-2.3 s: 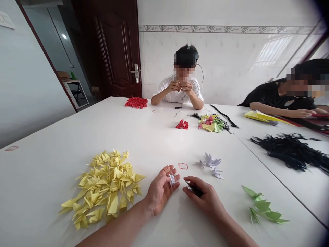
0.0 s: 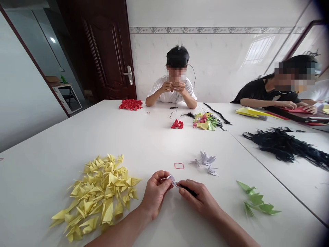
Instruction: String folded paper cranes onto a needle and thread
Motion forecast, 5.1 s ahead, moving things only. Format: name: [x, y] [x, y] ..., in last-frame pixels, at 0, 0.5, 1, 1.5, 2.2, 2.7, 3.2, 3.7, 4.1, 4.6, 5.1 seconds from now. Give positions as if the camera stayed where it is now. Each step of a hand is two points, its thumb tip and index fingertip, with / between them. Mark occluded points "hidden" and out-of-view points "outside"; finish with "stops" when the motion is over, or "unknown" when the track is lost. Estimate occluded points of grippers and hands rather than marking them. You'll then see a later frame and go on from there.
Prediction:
black thread snips: [187, 189] [190, 192] [179, 212] [185, 204] [205, 176] [204, 174] [201, 177] [192, 185] [189, 187] [189, 188] [189, 190]
white paper crane: [172, 180] [169, 177] [170, 177] [172, 178] [202, 167] hidden hidden hidden hidden hidden hidden
white paper crane: hidden hidden outside outside hidden hidden [185, 207] [167, 182] [168, 182] [168, 181] [172, 185]
left hand: [173, 179]/[168, 175] [171, 178]/[167, 174] [172, 178]/[169, 174] [173, 178]/[171, 175] [187, 210]/[188, 201] [203, 241]/[202, 240] [191, 205]/[188, 193] [172, 188]/[173, 173] [170, 190]/[172, 171] [171, 185]/[169, 168] [174, 189]/[175, 169]
right hand: [180, 188]/[177, 190] [180, 193]/[178, 190] [178, 214]/[162, 201] [180, 205]/[176, 203] [195, 171]/[196, 167] [197, 169]/[198, 162] [194, 171]/[194, 164] [186, 184]/[182, 178] [184, 187]/[180, 184] [183, 188]/[179, 185] [181, 188]/[175, 186]

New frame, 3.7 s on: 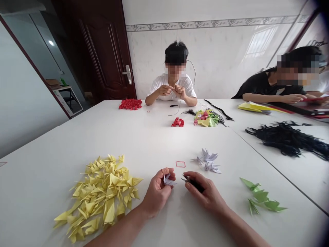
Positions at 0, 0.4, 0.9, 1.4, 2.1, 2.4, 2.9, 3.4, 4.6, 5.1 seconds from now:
black thread snips: [194, 184] [191, 186] [191, 187] [191, 188] [189, 190] [189, 189] [189, 190] [189, 191] [189, 188] [190, 186]
white paper crane: [169, 181] [169, 181] [170, 180] [174, 184] [175, 185] [175, 185] [175, 185] [175, 185] [175, 183] [174, 179]
left hand: [173, 188]/[174, 172] [171, 189]/[173, 170] [173, 184]/[170, 167] [175, 188]/[176, 168] [175, 189]/[178, 169] [176, 190]/[178, 168] [176, 190]/[177, 168] [177, 190]/[177, 168] [176, 186]/[176, 170] [176, 180]/[174, 169]
right hand: [187, 182]/[183, 177] [185, 186]/[182, 183] [184, 187]/[180, 183] [182, 187]/[176, 185] [181, 187]/[174, 187] [181, 187]/[174, 187] [181, 188]/[175, 189] [181, 187]/[176, 190] [181, 187]/[177, 189] [182, 184]/[179, 185]

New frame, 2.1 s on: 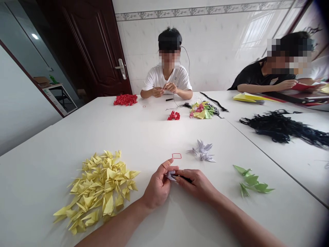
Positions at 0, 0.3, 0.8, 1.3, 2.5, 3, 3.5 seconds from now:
black thread snips: [185, 179] [184, 179] [184, 179] [184, 180] [184, 178] [185, 175] [186, 165]
white paper crane: [171, 176] [171, 176] [171, 176] [171, 176] [171, 174] [170, 170] [168, 168]
left hand: [171, 179]/[173, 160] [172, 180]/[173, 160] [172, 180]/[173, 160] [173, 180]/[173, 160] [172, 176]/[171, 161] [172, 170]/[169, 161] [172, 171]/[170, 162]
right hand: [176, 177]/[170, 178] [176, 177]/[170, 178] [177, 177]/[171, 179] [177, 177]/[172, 180] [177, 176]/[173, 179] [177, 174]/[175, 175] [184, 164]/[180, 163]

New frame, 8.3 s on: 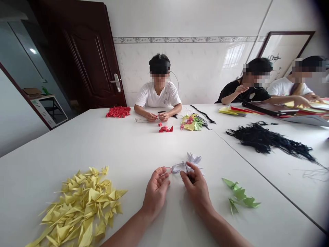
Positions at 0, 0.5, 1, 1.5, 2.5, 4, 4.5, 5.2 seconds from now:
black thread snips: [190, 175] [182, 175] [181, 178] [183, 176] [186, 181] [168, 200] [169, 199] [169, 191]
yellow paper crane: hidden hidden hidden hidden hidden [156, 198] [151, 195] [140, 166]
left hand: [169, 178]/[166, 168] [173, 174]/[170, 164] [175, 177]/[175, 171] [174, 177]/[174, 173] [113, 192]/[123, 187] [154, 197]/[156, 182] [150, 195]/[153, 181] [136, 174]/[136, 161]
right hand: [182, 171]/[183, 165] [177, 175]/[173, 177] [175, 175]/[174, 182] [177, 174]/[174, 177] [175, 181]/[178, 184] [163, 199]/[159, 201] [163, 198]/[159, 193] [166, 192]/[164, 189]

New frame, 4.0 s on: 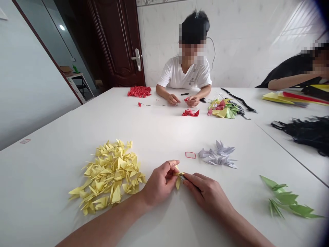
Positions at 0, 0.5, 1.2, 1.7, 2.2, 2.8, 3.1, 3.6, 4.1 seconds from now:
black thread snips: [192, 184] [194, 183] [195, 176] [192, 172] [196, 177] [193, 179] [193, 181] [196, 179] [196, 179]
yellow paper crane: [178, 178] [173, 174] [162, 146] [161, 143] stops
yellow paper crane: hidden hidden hidden [125, 148] [178, 170] [181, 170] [182, 172] [161, 149] [161, 145]
left hand: [177, 177]/[180, 164] [173, 175]/[177, 163] [159, 152]/[159, 140] [122, 150]/[127, 150] [172, 177]/[178, 176] [172, 176]/[178, 176] [175, 177]/[182, 179] [162, 152]/[165, 152] [153, 175]/[159, 172]
right hand: [187, 182]/[181, 182] [188, 181]/[182, 175] [193, 176]/[188, 172] [193, 175]/[187, 172] [192, 176]/[186, 171] [190, 177]/[183, 173] [188, 178]/[183, 175] [189, 176]/[185, 173] [190, 179]/[187, 176]

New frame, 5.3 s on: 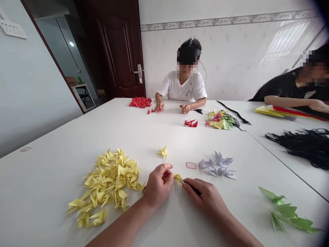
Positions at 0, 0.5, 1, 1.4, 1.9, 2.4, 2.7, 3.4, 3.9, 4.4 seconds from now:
yellow paper crane: [178, 179] [178, 179] [178, 181] [180, 181] [178, 182] [163, 158] [160, 156] stops
left hand: [172, 174]/[173, 168] [173, 175]/[175, 172] [172, 175]/[175, 173] [174, 174]/[175, 173] [174, 175]/[175, 173] [157, 159]/[156, 158] [158, 160]/[151, 153] [163, 166]/[161, 159] stops
right hand: [185, 182]/[183, 188] [184, 182]/[182, 190] [183, 183]/[183, 192] [186, 182]/[186, 193] [185, 183]/[183, 190] [186, 181]/[183, 180] stops

